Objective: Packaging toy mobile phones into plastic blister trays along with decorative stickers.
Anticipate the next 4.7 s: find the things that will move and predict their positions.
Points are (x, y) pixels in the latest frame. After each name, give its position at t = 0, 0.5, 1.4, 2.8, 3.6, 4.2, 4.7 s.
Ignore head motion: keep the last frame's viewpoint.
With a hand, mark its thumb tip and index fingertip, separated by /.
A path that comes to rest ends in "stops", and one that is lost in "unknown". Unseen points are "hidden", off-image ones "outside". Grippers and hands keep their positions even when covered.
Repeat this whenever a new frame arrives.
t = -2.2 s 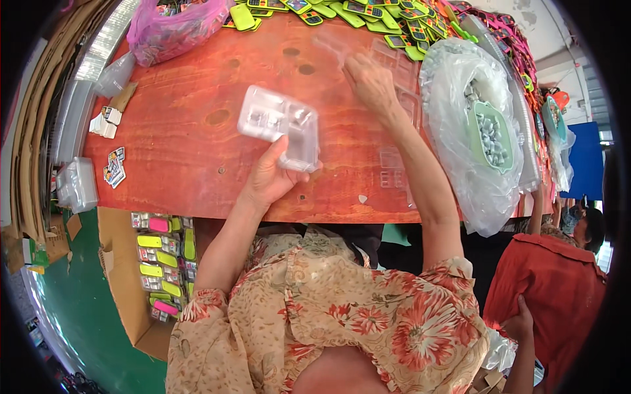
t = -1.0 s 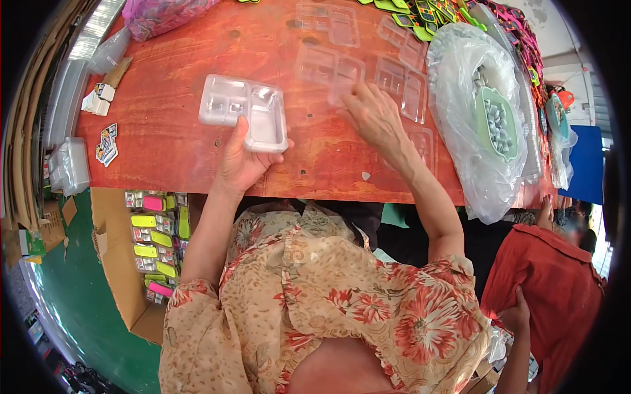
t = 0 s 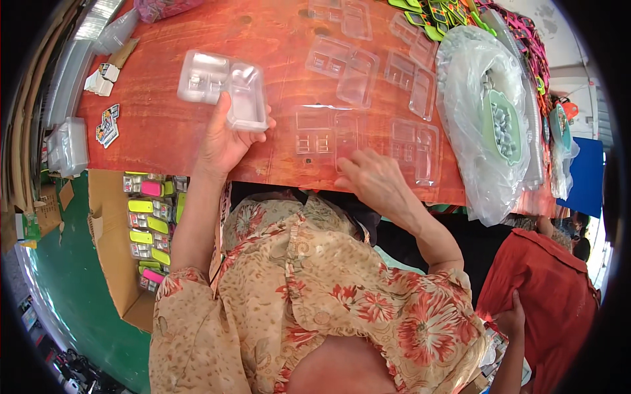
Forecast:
stack of clear blister trays: (225, 89) (243, 76) (211, 82) (195, 112) (163, 92) (136, 132) (139, 111)
clear blister tray: (328, 135) (325, 152) stops
clear blister tray: hidden hidden hidden (208, 75) (243, 143) stops
clear blister tray: hidden hidden hidden hidden hidden (170, 30) (184, 29)
left hand: (219, 94)/(261, 92) (241, 101)/(283, 94) (203, 98)/(250, 86) (194, 120)/(227, 108) (156, 121)/(199, 102) (132, 145)/(161, 120) (138, 135)/(176, 107)
right hand: (343, 178)/(350, 170) (275, 122)/(276, 129) (244, 117)/(246, 123) (235, 92)/(234, 103) (194, 141)/(199, 140) (188, 51)/(195, 45) (166, 143)/(173, 140)

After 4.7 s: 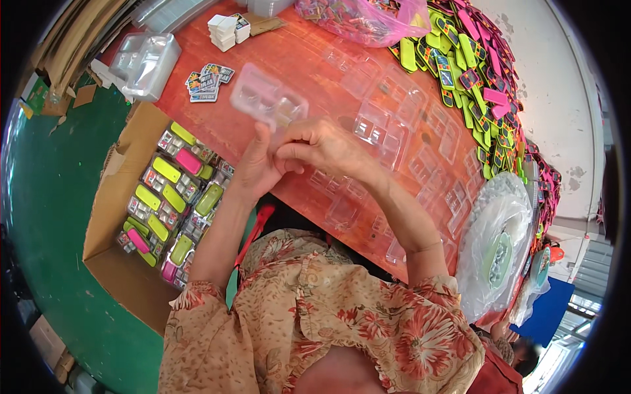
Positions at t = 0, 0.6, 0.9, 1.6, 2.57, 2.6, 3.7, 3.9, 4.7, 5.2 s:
stack of clear blister trays: (269, 101) (244, 123) (245, 121) (228, 128) (217, 126) (216, 125) (157, 142) (162, 133) (180, 124) (176, 144)
clear blister tray: hidden (306, 78) (327, 90) stops
clear blister tray: hidden hidden hidden (282, 87) (288, 130) stops
clear blister tray: hidden hidden hidden hidden (250, 73) (261, 62) (278, 69) hidden hidden hidden
clear blister tray: hidden hidden hidden hidden hidden hidden hidden hidden (194, 112) (264, 72)
left hand: (256, 123)/(298, 123) (242, 136)/(274, 130) (243, 141)/(273, 128) (236, 145)/(255, 125) (236, 152)/(254, 124) (232, 154)/(250, 127) (171, 165)/(179, 136) (175, 157)/(186, 133) (202, 162)/(215, 127) (191, 171)/(200, 142)
right hand: (285, 155)/(289, 156) (334, 97)/(339, 99) (313, 141)/(321, 130) (306, 119)/(312, 127) (282, 95)/(290, 103) (290, 79)/(299, 86) (193, 101)/(193, 71) (199, 87)/(197, 62) (226, 136)/(231, 147) (253, 107)/(263, 103)

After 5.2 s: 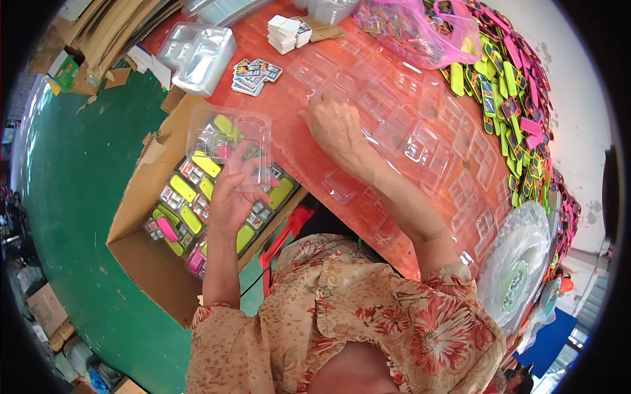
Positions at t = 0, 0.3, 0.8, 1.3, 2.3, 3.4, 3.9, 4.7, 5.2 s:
stack of clear blister trays: (231, 144) (252, 135) (260, 129) (274, 120) stops
bundles of colorful stickers: hidden hidden hidden hidden hidden (259, 214) (259, 214) (259, 214) (238, 209)
left hand: (244, 173)/(251, 143) (259, 161)/(274, 148) (268, 160)/(241, 145) (281, 158)/(266, 130) (461, 122)/(462, 100) (417, 127)/(415, 115) (225, 199)/(252, 189) (215, 234)/(234, 194) (155, 204)/(200, 174)
right hand: (309, 114)/(319, 111) (289, 119)/(292, 105) (301, 121)/(299, 115) (347, 175)/(344, 157) (508, 170)/(517, 161) (476, 100)/(480, 81) (411, 116)/(404, 97) (298, 245)/(258, 173) (262, 230)/(227, 202)

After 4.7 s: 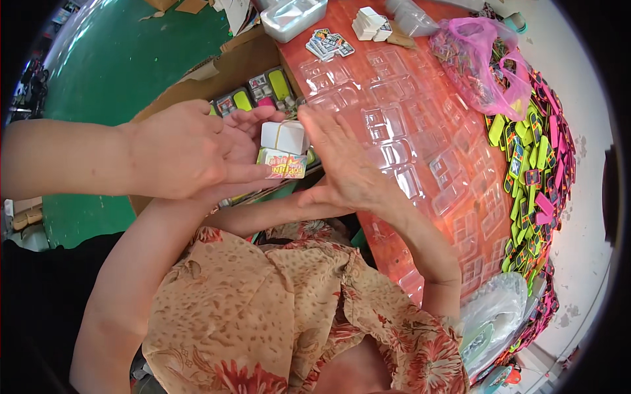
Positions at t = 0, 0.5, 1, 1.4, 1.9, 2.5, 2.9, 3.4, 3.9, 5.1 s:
bundles of colorful stickers: (283, 151) (267, 141) (314, 100) (400, 86) (411, 88) (452, 5) (428, 6) (436, 8) stops
thick stack of clear trays: (293, 15) (293, 15) (293, 15) (293, 15) (293, 15) (293, 15) (293, 15) (293, 15) (293, 15) (278, 5)
left hand: (242, 142)/(274, 122) (194, 102)/(249, 94) (312, 190)/(319, 174) (337, 80)/(360, 87) (391, 66)/(422, 78) (340, 74)/(343, 60) (294, 90)/(298, 73) (312, 74)/(316, 62) (397, 111)/(408, 102) (291, 32)/(281, 9)
right hand: (305, 200)/(305, 111) (278, 171)/(264, 125) (329, 122)/(337, 75) (391, 117)/(426, 61) (411, 118)/(441, 67) (449, 12)/outside (427, 12)/outside (467, 7)/(470, 0) (538, 205)/(538, 203) (486, 180)/(487, 169)

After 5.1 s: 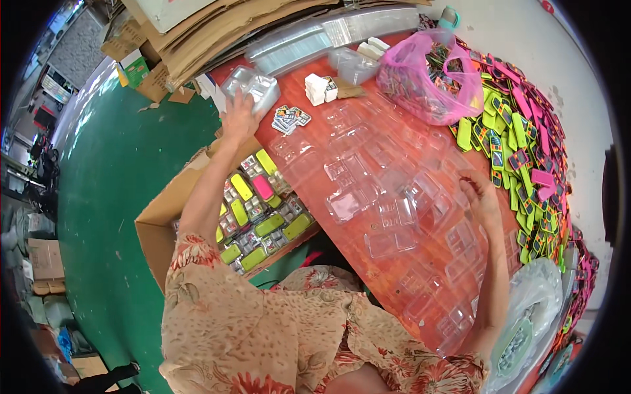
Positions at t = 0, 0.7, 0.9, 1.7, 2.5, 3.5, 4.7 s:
lime green toy phone: hidden hidden hidden (501, 130) (494, 219) stops
lime green toy phone: hidden hidden hidden hidden hidden (535, 220) (511, 263)
lime green toy phone: hidden hidden hidden hidden (482, 103) (495, 180) (502, 291)
lime green toy phone: hidden hidden hidden hidden hidden (476, 178) (491, 252)
left hand: (264, 113)/(251, 95) (271, 93)/(263, 76) (406, 116)/(409, 109) (464, 136)/(464, 122) (477, 122)/(472, 104) (489, 165)/(495, 172) (503, 242)/(498, 250)
right hand: (467, 185)/(464, 174) (493, 190)/(494, 187) (490, 161)/(493, 155) (497, 140)/(500, 134) (489, 226)/(504, 217) (537, 233)/(540, 229) (512, 289)/(514, 281)

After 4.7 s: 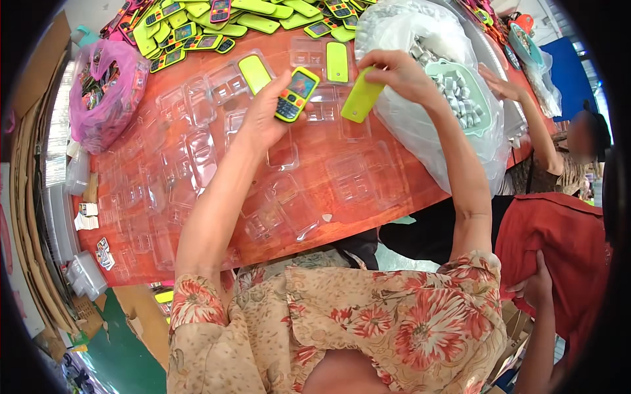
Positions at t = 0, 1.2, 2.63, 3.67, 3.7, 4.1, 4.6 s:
lime green toy phone: (362, 95) (350, 118) stops
lime green toy phone: (296, 95) (390, 171) (386, 184) stops
lime green toy phone: hidden hidden hidden (190, 70) (190, 69) (172, 65) (151, 104)
left hand: (289, 74)/(304, 80) (359, 188)/(359, 166) (231, 41)/(204, 36) (178, 73)/(194, 65) (179, 73)/(194, 64) (161, 67)/(177, 57) (145, 102)/(155, 93)
right hand: (371, 77)/(363, 69) (396, 196)/(397, 186) (223, 10)/(228, 7) (286, 132)/(272, 112) (286, 133)/(271, 112) (266, 22)/(269, 23) (230, 49)/(237, 18)

